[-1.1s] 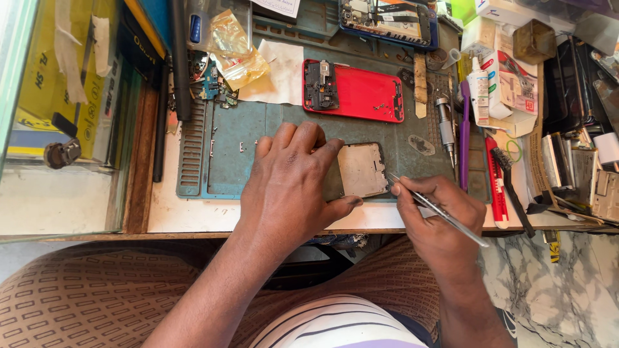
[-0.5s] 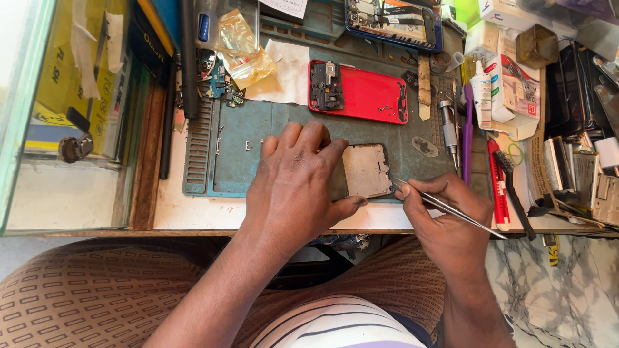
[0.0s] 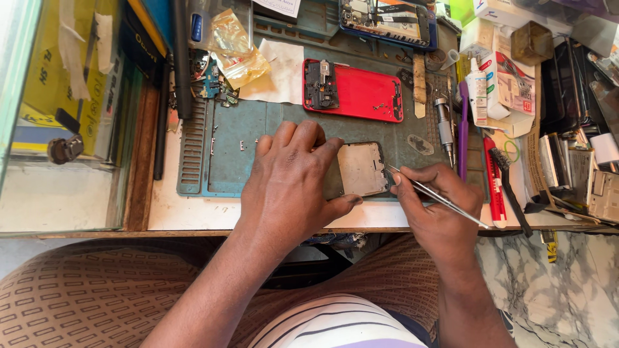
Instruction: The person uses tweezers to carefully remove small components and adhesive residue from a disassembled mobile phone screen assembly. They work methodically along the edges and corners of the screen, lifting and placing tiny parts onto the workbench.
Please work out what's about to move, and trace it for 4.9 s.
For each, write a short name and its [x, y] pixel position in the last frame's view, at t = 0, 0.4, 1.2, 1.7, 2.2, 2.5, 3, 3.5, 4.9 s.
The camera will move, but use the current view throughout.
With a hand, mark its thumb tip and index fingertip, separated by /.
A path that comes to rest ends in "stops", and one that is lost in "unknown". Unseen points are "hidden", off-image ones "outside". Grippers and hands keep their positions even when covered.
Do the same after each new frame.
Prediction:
metal tweezers: [438, 197] [446, 201] [452, 197] [456, 251] [468, 240] [455, 205] [453, 201] [444, 200] [443, 197]
right hand: [400, 177]/[405, 175] [403, 185]/[408, 184] [410, 181]/[417, 176] [417, 243]/[415, 238] [427, 229]/[421, 217] [417, 188]/[418, 177] [414, 183]/[415, 177] [404, 180]/[405, 172] [402, 178]/[404, 170]

